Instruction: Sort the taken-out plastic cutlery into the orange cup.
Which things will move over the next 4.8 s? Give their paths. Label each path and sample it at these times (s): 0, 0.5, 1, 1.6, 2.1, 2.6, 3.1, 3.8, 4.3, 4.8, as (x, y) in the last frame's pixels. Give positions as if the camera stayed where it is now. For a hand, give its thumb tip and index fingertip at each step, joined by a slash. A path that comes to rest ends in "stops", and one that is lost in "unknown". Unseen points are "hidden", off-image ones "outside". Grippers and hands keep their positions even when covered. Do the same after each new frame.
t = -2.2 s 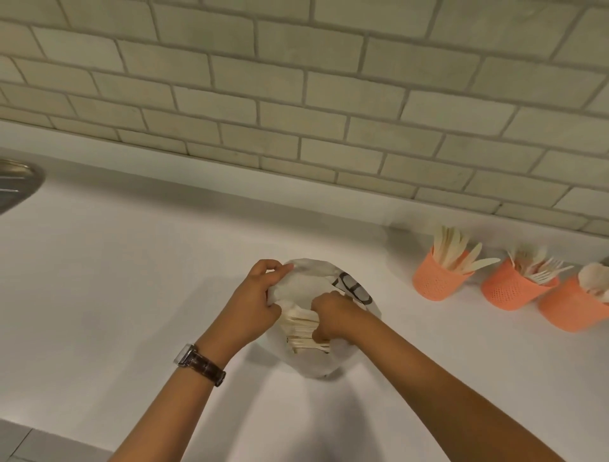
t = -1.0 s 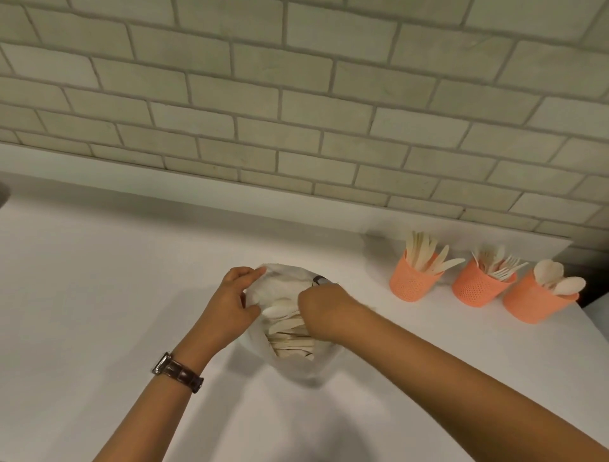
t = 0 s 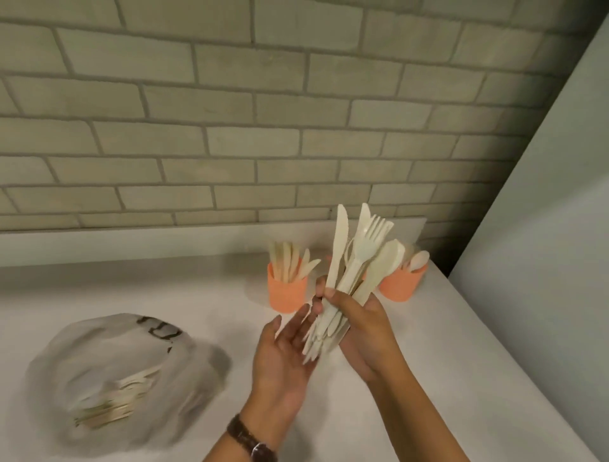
bunch of white plastic cutlery: (350, 281) (437, 279) (431, 301) (438, 284) (459, 279) (431, 268) (419, 268) (415, 267) stops
white plastic fork: (354, 267) (440, 276) (413, 296) (378, 257) (355, 247) hidden hidden hidden hidden hidden
few white plastic knives: hidden hidden hidden hidden hidden (413, 262) (404, 268) (389, 272) (292, 259) hidden
left hand: (286, 316)/(312, 307) (405, 302)/(410, 292) (415, 301)/(413, 296) (377, 257)/(375, 252) (367, 249)/(347, 231) (427, 276)/(428, 273) (409, 273)/(412, 270) (392, 266)/(394, 273) (295, 263)/(289, 266) (384, 259)/(388, 255)
right hand: (321, 293)/(319, 278) (414, 320)/(413, 307) (410, 325)/(399, 325) (420, 291)/(412, 303) (437, 284)/(428, 288) (407, 296)/(401, 285) (410, 265)/(395, 283) (397, 267)/(388, 292) (393, 274)/(383, 292) (405, 264)/(378, 278)

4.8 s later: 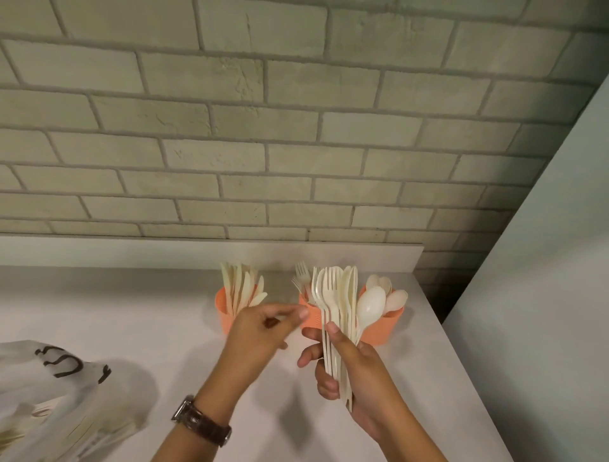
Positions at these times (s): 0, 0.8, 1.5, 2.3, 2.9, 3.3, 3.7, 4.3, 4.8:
bunch of white plastic cutlery: (343, 324) (364, 338) (396, 351) (403, 341) (399, 357) (423, 357) (436, 353) (403, 342) (343, 352)
few white plastic forks: (330, 319) (323, 331) (313, 307) (317, 285) hidden hidden hidden hidden hidden
white plastic spoon: hidden hidden (383, 340) (388, 327) (333, 317) (335, 286) (384, 291) hidden hidden
left hand: (308, 312)/(311, 309) (331, 327)/(328, 345) (319, 307)/(317, 321) (333, 278)/(312, 260) (337, 317)/(334, 316) (335, 287)/(334, 282) (384, 292)/(379, 288) (364, 344)/(370, 340) (330, 357)/(332, 349)
right hand: (329, 323)/(302, 334) (336, 335)/(308, 357) (374, 357)/(360, 369) (380, 341)/(360, 347) (376, 349)/(353, 360) (390, 360)/(403, 382) (422, 359)/(414, 368) (396, 344)/(383, 337) (334, 354)/(325, 364)

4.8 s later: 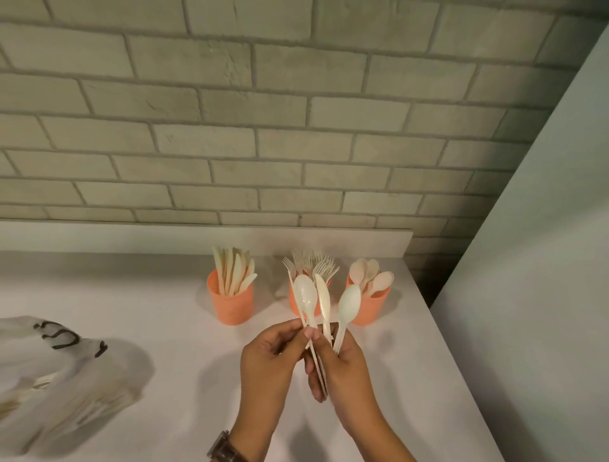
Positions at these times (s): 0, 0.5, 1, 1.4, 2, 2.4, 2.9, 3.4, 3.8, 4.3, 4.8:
translucent plastic bag: (52, 381) (52, 381) (52, 381) (52, 381) (52, 381) (52, 381) (52, 381) (52, 381) (52, 381) outside outside
bunch of white plastic cutlery: (324, 324) (333, 316) (328, 321) (350, 322) (360, 317) (382, 282) (383, 256) (367, 276) hidden hidden hidden
pair of white plastic knives: hidden (285, 303) (302, 317) (229, 288) (220, 268) hidden hidden hidden hidden hidden hidden
left hand: (312, 328)/(313, 321) (292, 322)/(305, 312) (315, 328)/(328, 329) (239, 289)/(241, 269) (218, 281)/(219, 272) (234, 291)/(221, 268) (254, 316)/(256, 292) (177, 344)/(185, 323) outside outside outside
right hand: (316, 326)/(307, 336) (327, 326)/(315, 322) (321, 329)/(304, 323) (346, 329)/(327, 332) (346, 332)/(340, 327) (378, 291)/(364, 288) (375, 266)/(377, 268) (361, 282)/(367, 263) (241, 345)/(223, 331) (3, 385)/outside (21, 420)/(40, 393)

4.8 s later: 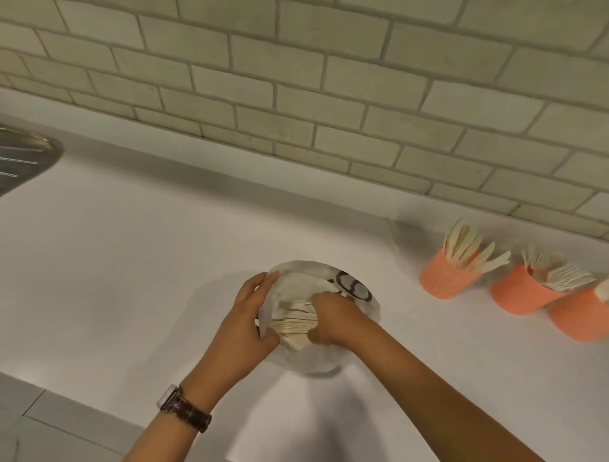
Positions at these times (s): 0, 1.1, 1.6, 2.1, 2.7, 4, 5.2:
translucent plastic bag: (316, 317) (318, 320) (324, 319) (311, 314) (295, 314) stops
bunch of white plastic cutlery: (300, 322) (305, 317) (332, 307) (327, 309) (466, 229) (514, 250) (509, 270)
left hand: (276, 330)/(280, 269) (284, 328)/(287, 269) (290, 319)/(289, 262) (280, 309)/(277, 259) (352, 250)/(379, 237) (436, 256)/(464, 257) (421, 268)/(445, 254)
right hand: (313, 331)/(315, 312) (311, 330)/(315, 317) (298, 334)/(299, 302) (358, 312)/(346, 289) (422, 261)/(423, 259) (472, 247)/(460, 261) (456, 257)/(470, 267)

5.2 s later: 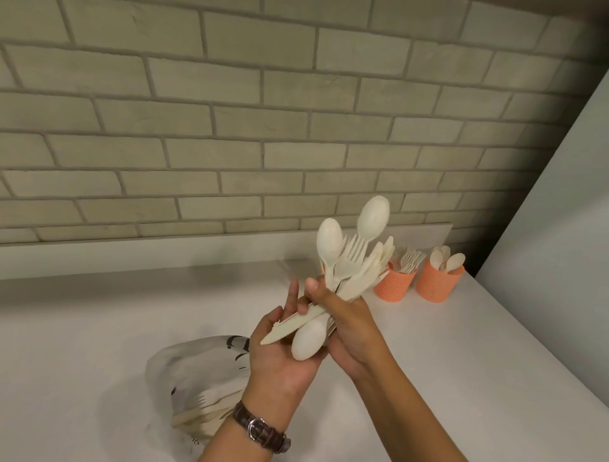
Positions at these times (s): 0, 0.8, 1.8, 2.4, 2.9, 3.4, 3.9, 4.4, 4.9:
bunch of white plastic cutlery: (343, 281) (343, 283) (446, 292) (519, 282) (530, 281) (544, 239) (514, 253) (514, 280) (515, 302)
white plastic spoons: hidden hidden hidden (497, 277) (521, 278) (524, 238) (505, 246) (500, 282) (496, 304)
left hand: (290, 303)/(303, 283) (296, 302)/(312, 305) (451, 289)/(445, 286) (489, 255)/(498, 255) (522, 299)/(526, 294) (482, 274)/(489, 254) (465, 264)/(481, 248) (505, 285)/(505, 277) (487, 301)/(491, 299)
right hand: (295, 288)/(312, 291) (296, 292)/(318, 308) (422, 320)/(419, 294) (525, 275)/(489, 287) (544, 271)/(491, 283) (521, 244)/(510, 251) (501, 271)/(482, 259) (489, 294)/(493, 295) (505, 302)/(495, 310)

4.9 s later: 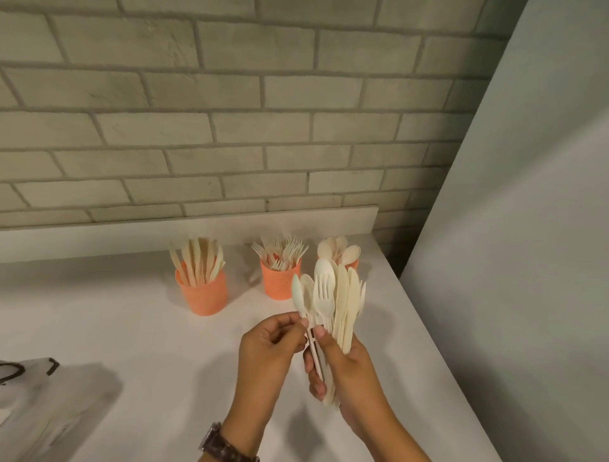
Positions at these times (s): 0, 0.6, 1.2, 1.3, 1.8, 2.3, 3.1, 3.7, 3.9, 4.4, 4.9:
bunch of white plastic cutlery: (335, 322) (381, 315) (396, 296) (395, 292) (365, 291) (385, 289) (396, 286) (400, 291) (398, 295) (413, 295) (370, 288)
white plastic spoons: (309, 324) (336, 309) (331, 252) (338, 251) hidden hidden hidden hidden hidden hidden hidden
white plastic spoon: hidden hidden hidden hidden (358, 272) (334, 237) hidden hidden hidden hidden hidden
white plastic spoon: hidden hidden hidden hidden hidden hidden (388, 260) (376, 270) (364, 265) (341, 247) hidden
few white plastic forks: hidden hidden hidden hidden hidden hidden hidden (389, 282) (393, 284) (409, 286) (360, 284)
left hand: (304, 319)/(307, 317) (341, 310)/(345, 320) (342, 258)/(332, 249) (346, 259)/(338, 245) (352, 286)/(361, 277) (337, 240)/(336, 238) (385, 273)/(386, 266) (378, 272)/(372, 262) (367, 265)/(363, 262) (344, 246)/(341, 245) (367, 291)/(367, 301)
right hand: (315, 324)/(306, 333) (358, 314)/(346, 330) (373, 299)/(371, 305) (373, 295)/(373, 300) (351, 291)/(340, 302) (359, 302)/(370, 318) (375, 304)/(376, 301) (381, 313)/(371, 300) (374, 294)/(363, 300) (397, 299)/(368, 290) (345, 306)/(342, 313)

